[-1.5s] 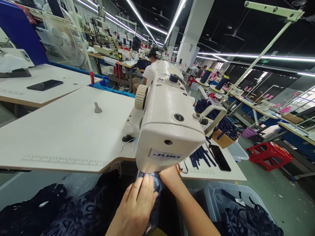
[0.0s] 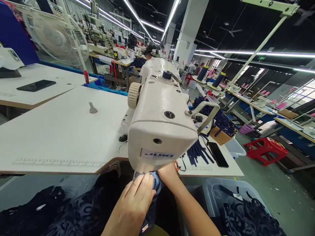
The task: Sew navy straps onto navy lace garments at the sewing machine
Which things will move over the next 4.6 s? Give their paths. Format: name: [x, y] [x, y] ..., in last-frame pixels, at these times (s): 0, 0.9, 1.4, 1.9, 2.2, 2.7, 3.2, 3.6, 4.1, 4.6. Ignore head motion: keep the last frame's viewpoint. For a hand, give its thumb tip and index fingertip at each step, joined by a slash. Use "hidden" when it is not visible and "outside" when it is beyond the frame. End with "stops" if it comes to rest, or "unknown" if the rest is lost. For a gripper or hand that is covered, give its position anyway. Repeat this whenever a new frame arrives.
navy lace garment: [154, 195] [146, 181] [127, 194] [126, 214] [145, 222] [145, 227] [150, 231] [152, 229] [148, 213] [150, 217]
navy strap: hidden hidden [166, 161] [160, 189] [150, 194] [145, 202] [152, 204] [155, 204] [155, 192] [164, 202]
right hand: [154, 158]/[150, 160] [151, 157]/[149, 157] [182, 150]/[177, 151] [191, 169]/[184, 174] [156, 196]/[150, 194] [149, 209]/[147, 210] [157, 204]/[155, 210] [157, 195]/[153, 190] [160, 203]/[154, 204] [154, 205]/[154, 208]

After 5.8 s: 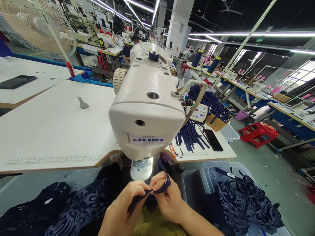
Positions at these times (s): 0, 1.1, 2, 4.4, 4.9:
navy lace garment: [150, 202] [144, 186] [140, 182] [164, 190] [154, 196]
navy strap: [162, 187] [152, 161] hidden hidden hidden
left hand: [144, 196]/[143, 196] [135, 191]/[144, 176] [145, 176]/[148, 164] [112, 194]/[124, 193] [145, 195]/[148, 198]
right hand: [155, 189]/[154, 193] [148, 168]/[150, 163] [150, 150]/[145, 149] [183, 183]/[185, 186] [159, 175]/[153, 183]

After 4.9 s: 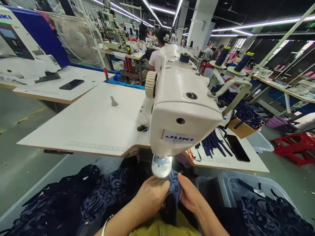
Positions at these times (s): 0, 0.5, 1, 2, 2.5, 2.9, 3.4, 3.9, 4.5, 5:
navy lace garment: [171, 193] [173, 186] [173, 194] [167, 179] [168, 176] [169, 175] [169, 174] [168, 174] [170, 173] [168, 175]
left hand: [163, 190]/[165, 194] [166, 186]/[169, 180] [168, 200]/[169, 178] [155, 174]/[168, 166] [152, 172]/[164, 161] [152, 174]/[165, 162] [152, 175]/[164, 162] [153, 172]/[163, 161] [166, 174]/[168, 162] [160, 178]/[170, 164]
right hand: [178, 174]/[171, 181] [175, 169]/[174, 177] [172, 180]/[169, 181] [173, 155]/[172, 153] [173, 151]/[170, 151] [172, 152]/[170, 152] [172, 152]/[169, 151] [171, 152]/[167, 151] [173, 152]/[173, 155] [173, 153]/[173, 154]

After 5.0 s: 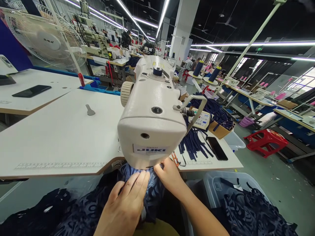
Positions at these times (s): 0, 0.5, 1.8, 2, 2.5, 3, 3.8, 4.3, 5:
navy lace garment: [150, 189] [150, 189] [149, 183] [154, 184] [150, 187] [145, 191] [142, 197] [144, 198] [147, 198]
navy strap: hidden hidden hidden hidden hidden [185, 142] [166, 154] [165, 154] hidden
right hand: [156, 163]/[156, 163] [156, 163]/[153, 161] [164, 181]/[160, 179] [178, 186]/[174, 183] [183, 146]/[183, 153] [183, 145]/[183, 150] [155, 168]/[155, 167] [153, 170]/[155, 169] [151, 158]/[148, 158]

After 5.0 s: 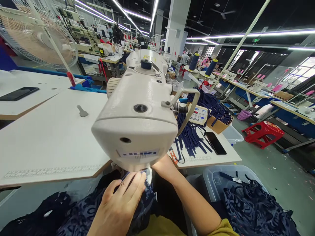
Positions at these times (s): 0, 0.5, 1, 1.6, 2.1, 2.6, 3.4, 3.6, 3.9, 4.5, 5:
navy lace garment: [144, 200] [144, 198] [145, 197] [145, 200] [144, 202] [146, 198] [146, 195] [143, 197] [145, 197] [152, 219] [137, 201]
left hand: [139, 189]/[146, 177] [139, 188]/[147, 178] [136, 190]/[147, 180] [142, 188]/[146, 176] [141, 186]/[146, 175] [144, 186]/[148, 174] [145, 187]/[149, 174] [143, 192]/[145, 176] [144, 194]/[146, 177] [153, 217]/[151, 211] [129, 197]/[128, 190]
right hand: [147, 159]/[145, 159] [146, 156]/[143, 157] [146, 156]/[142, 157] [145, 158]/[143, 158] [145, 158]/[144, 158] [146, 156]/[143, 158] [151, 160]/[148, 160] [151, 184]/[154, 191] [151, 189]/[152, 195] [157, 210]/[155, 216] [144, 179]/[144, 177]

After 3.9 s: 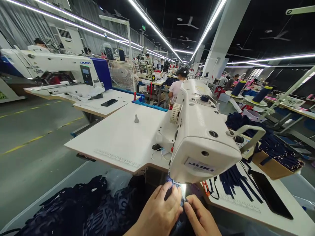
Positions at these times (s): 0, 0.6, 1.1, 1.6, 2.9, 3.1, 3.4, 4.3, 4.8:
navy lace garment: [180, 211] outside [174, 210] [184, 206] [184, 204] [186, 203] [186, 202] [173, 188] [171, 188]
left hand: [180, 207]/[183, 190] [190, 235]/[187, 229] [169, 201]/[168, 194] [177, 203]/[188, 193] [183, 201]/[184, 189] [193, 217]/[184, 190] [193, 220]/[186, 193] [167, 200]/[182, 191] [163, 197]/[177, 190]
right hand: [185, 206]/[184, 213] [194, 230]/outside [180, 191]/[179, 190] [188, 186]/[187, 185] [208, 199]/[212, 204] [210, 199]/[216, 209] [212, 199]/[214, 200] [189, 189]/[184, 180] [188, 184]/[183, 187]

